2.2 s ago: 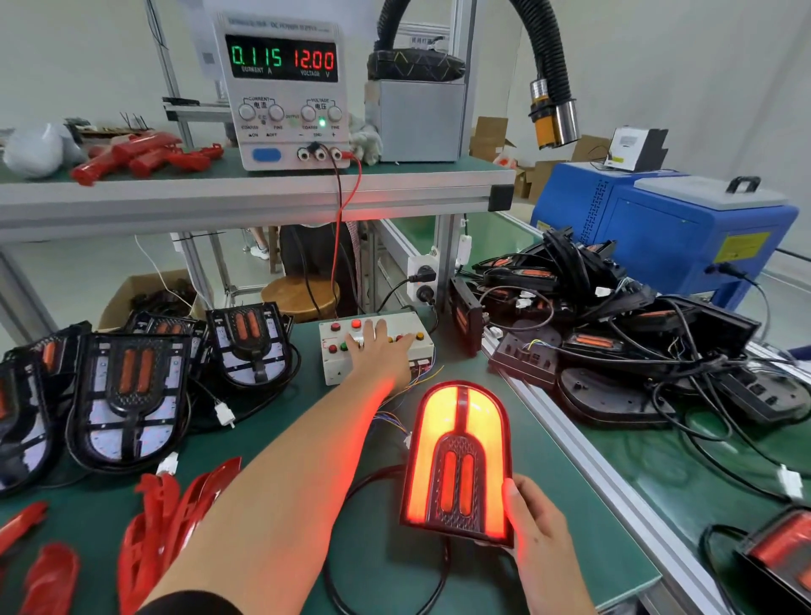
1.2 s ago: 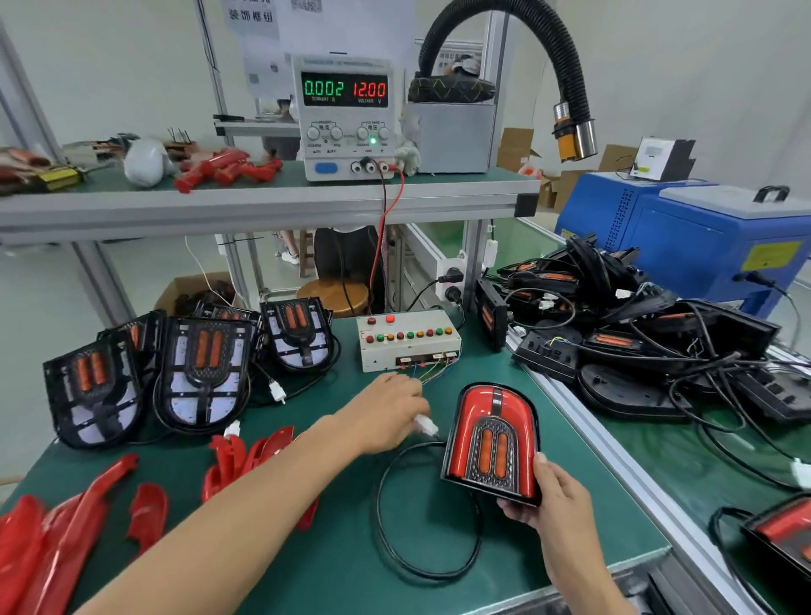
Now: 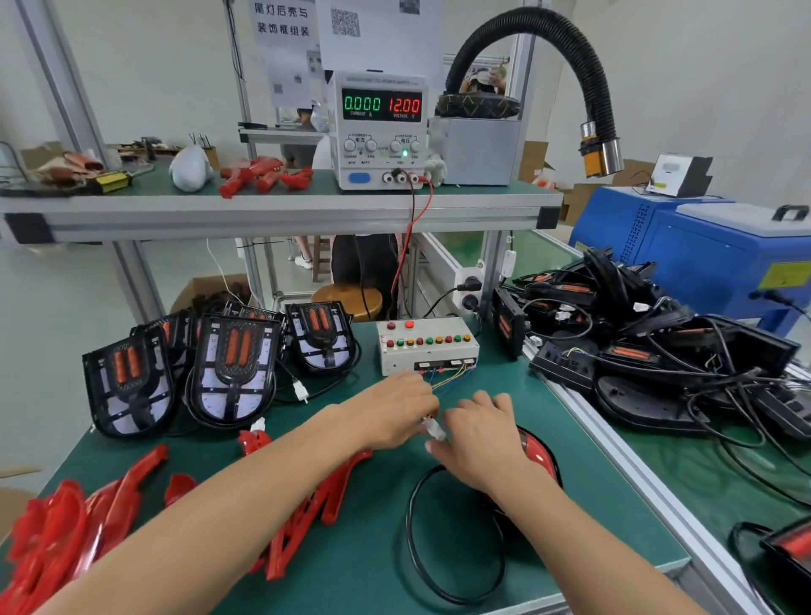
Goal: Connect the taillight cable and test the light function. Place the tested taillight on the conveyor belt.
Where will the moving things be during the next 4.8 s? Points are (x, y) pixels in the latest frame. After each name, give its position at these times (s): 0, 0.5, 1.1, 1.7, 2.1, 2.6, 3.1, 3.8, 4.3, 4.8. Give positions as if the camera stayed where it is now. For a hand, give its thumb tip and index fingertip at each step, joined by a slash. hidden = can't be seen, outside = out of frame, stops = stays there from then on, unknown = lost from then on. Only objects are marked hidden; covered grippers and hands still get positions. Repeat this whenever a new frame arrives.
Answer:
assembled red taillight with cable: (530, 467) (530, 467) (530, 467) (530, 467) (530, 467) (523, 485) (546, 476) outside outside outside
white test connector with colored wires: (431, 426) (433, 436) (431, 440) (431, 448) (442, 451) stops
left hand: (433, 426)/(429, 413) (434, 434)/(424, 427) (430, 435)/(422, 429) (406, 448)/(421, 437) (458, 474)/(449, 472) (460, 468)/(459, 457) (471, 439)/(488, 445) outside outside outside
right hand: (425, 432)/(450, 431) (430, 436)/(441, 435) (432, 441)/(455, 445) (436, 454)/(460, 460) (549, 433)/(562, 430) (533, 488)/(535, 521) (554, 481)/(544, 484) outside outside outside

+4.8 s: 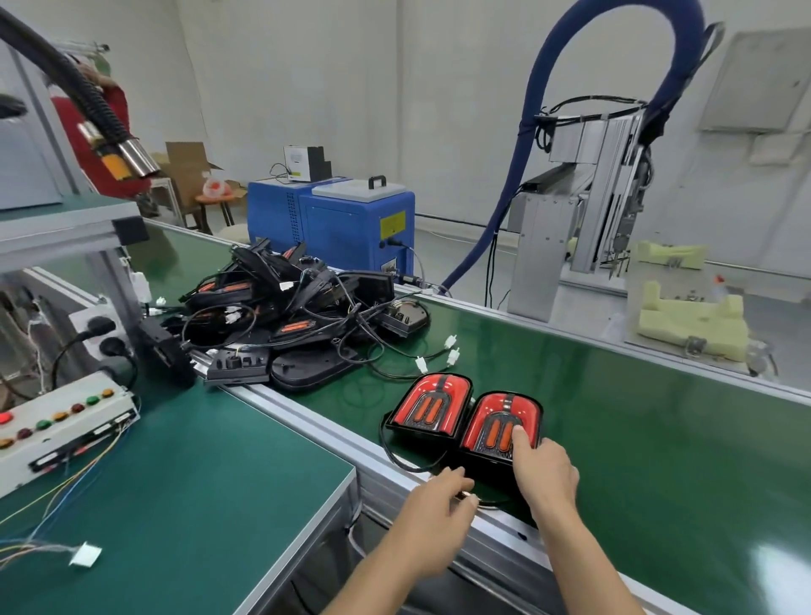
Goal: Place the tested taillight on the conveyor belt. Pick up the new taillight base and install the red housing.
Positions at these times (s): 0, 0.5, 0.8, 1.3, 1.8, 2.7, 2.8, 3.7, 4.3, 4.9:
black taillight base with cable: outside outside outside outside outside outside outside (104, 578) outside outside
left hand: (472, 492)/(472, 472) (328, 503)/(348, 496) outside outside outside outside outside outside outside outside
right hand: (524, 425)/(531, 452) (364, 434)/(370, 416) (118, 564)/(119, 550) outside outside outside outside (179, 477)/(92, 583) (103, 544)/(92, 588) (86, 552)/(96, 604)

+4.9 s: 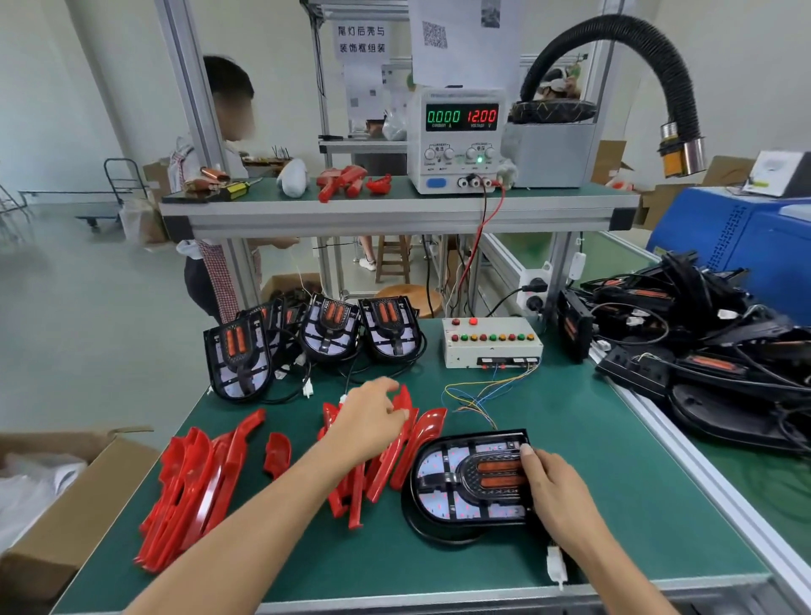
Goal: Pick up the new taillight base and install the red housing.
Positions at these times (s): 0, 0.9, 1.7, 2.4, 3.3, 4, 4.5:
black taillight base with cable: (471, 479) (482, 485) (490, 481) (500, 474) stops
curved red housing piece: (395, 437) (450, 435) (465, 445) (485, 437) (487, 441) stops
left hand: (401, 408)/(398, 384) (403, 430)/(397, 430) (428, 468)/(428, 482) (451, 439)/(460, 435) (452, 439)/(461, 426) (449, 441)/(458, 435) (457, 441)/(461, 434)
right hand: (526, 444)/(521, 483) (493, 441)/(497, 436) (506, 447)/(503, 439) (533, 450)/(526, 437) (535, 452)/(530, 439) (528, 451)/(522, 441) (531, 452)/(524, 443)

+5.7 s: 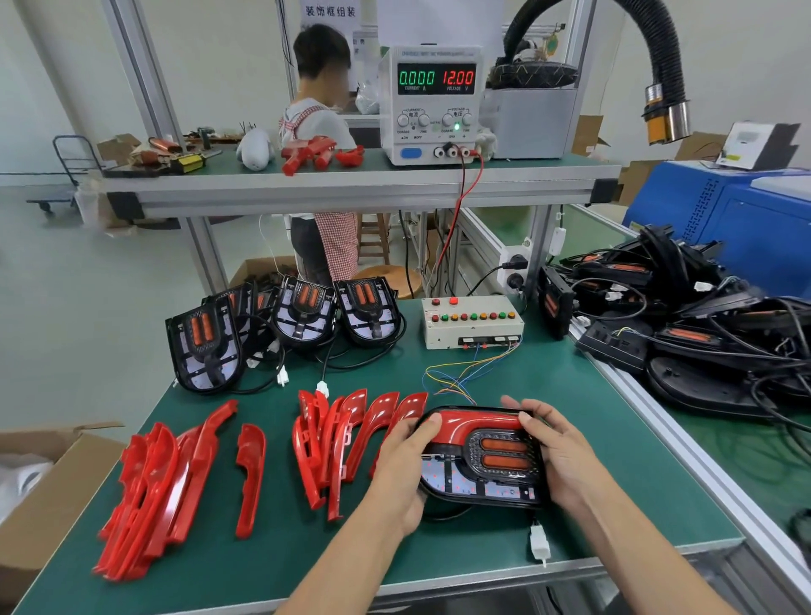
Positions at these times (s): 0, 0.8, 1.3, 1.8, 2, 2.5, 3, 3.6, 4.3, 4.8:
left hand: (442, 418)/(442, 418) (438, 412)/(441, 418) (441, 423)/(441, 415) (444, 425)/(447, 414) (438, 415)/(442, 410) (433, 410)/(446, 401) (434, 407)/(450, 401) (442, 410)/(443, 411) (435, 411)/(427, 412) (442, 419)/(445, 418)
right hand: (515, 419)/(516, 410) (472, 415)/(471, 413) (468, 417)/(466, 424) (455, 413)/(487, 428) (444, 413)/(473, 428) (434, 402)/(439, 416) (436, 402)/(445, 417) (470, 418)/(461, 419) (513, 421)/(493, 428) (527, 436)/(506, 448)

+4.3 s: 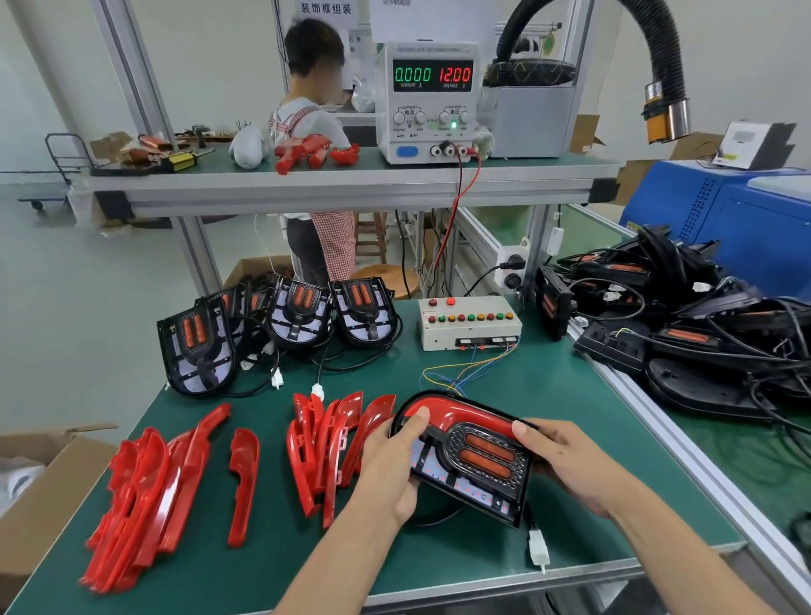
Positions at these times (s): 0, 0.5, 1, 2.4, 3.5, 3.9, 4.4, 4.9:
black taillight base with cable: (466, 455) (477, 463) (471, 467) (484, 466) (471, 466) stops
curved red housing piece: (466, 415) (476, 422) (470, 426) (498, 435) (502, 457) (500, 458) (504, 457) (502, 465)
curved red housing piece: (243, 483) (243, 483) (232, 449) (387, 456) (446, 429) (448, 428) (452, 422) (459, 424)
left hand: (432, 414)/(424, 416) (439, 423)/(442, 422) (293, 431)/(292, 439) (374, 437)/(386, 435) (457, 427)/(441, 420) (455, 430)/(437, 423) (442, 435)/(438, 389) (447, 449)/(449, 400)
right hand: (511, 425)/(491, 431) (525, 440)/(504, 452) (515, 444)/(502, 458) (473, 405)/(484, 435) (517, 430)/(494, 449) (515, 432)/(491, 451) (524, 429)/(500, 442) (506, 395)/(496, 399)

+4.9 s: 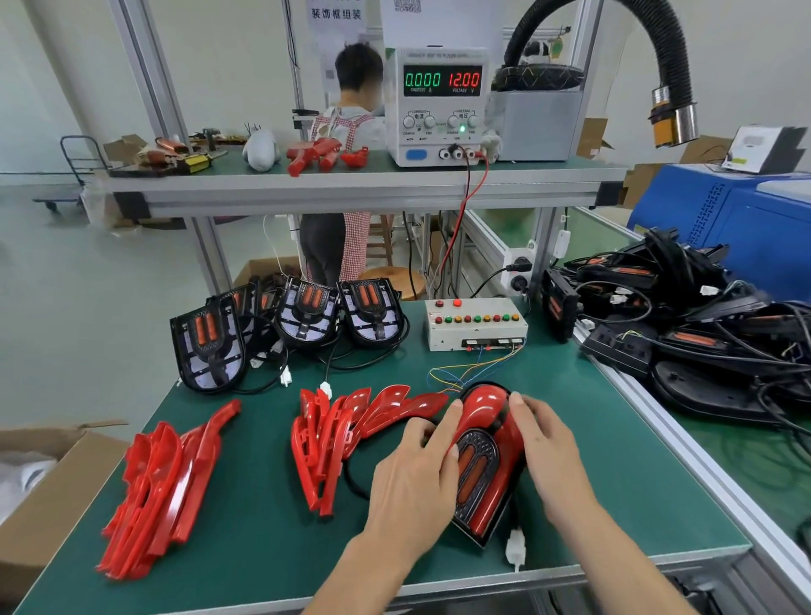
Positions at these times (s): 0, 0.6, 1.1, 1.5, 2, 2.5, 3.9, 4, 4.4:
curved red housing piece: (507, 463) (515, 469) (514, 475) (510, 468) (512, 470) (512, 475) stops
left hand: (453, 447)/(456, 398) (462, 447)/(468, 398) (425, 444)/(426, 435) (443, 428)/(434, 419) (437, 420)/(442, 415) (443, 435)/(439, 432) (441, 422)/(444, 422) stops
right hand: (512, 394)/(502, 398) (475, 387)/(487, 402) (488, 385)/(495, 400) (499, 380)/(502, 397) (504, 375)/(508, 393) (499, 387)/(497, 392) (496, 398)/(494, 399) stops

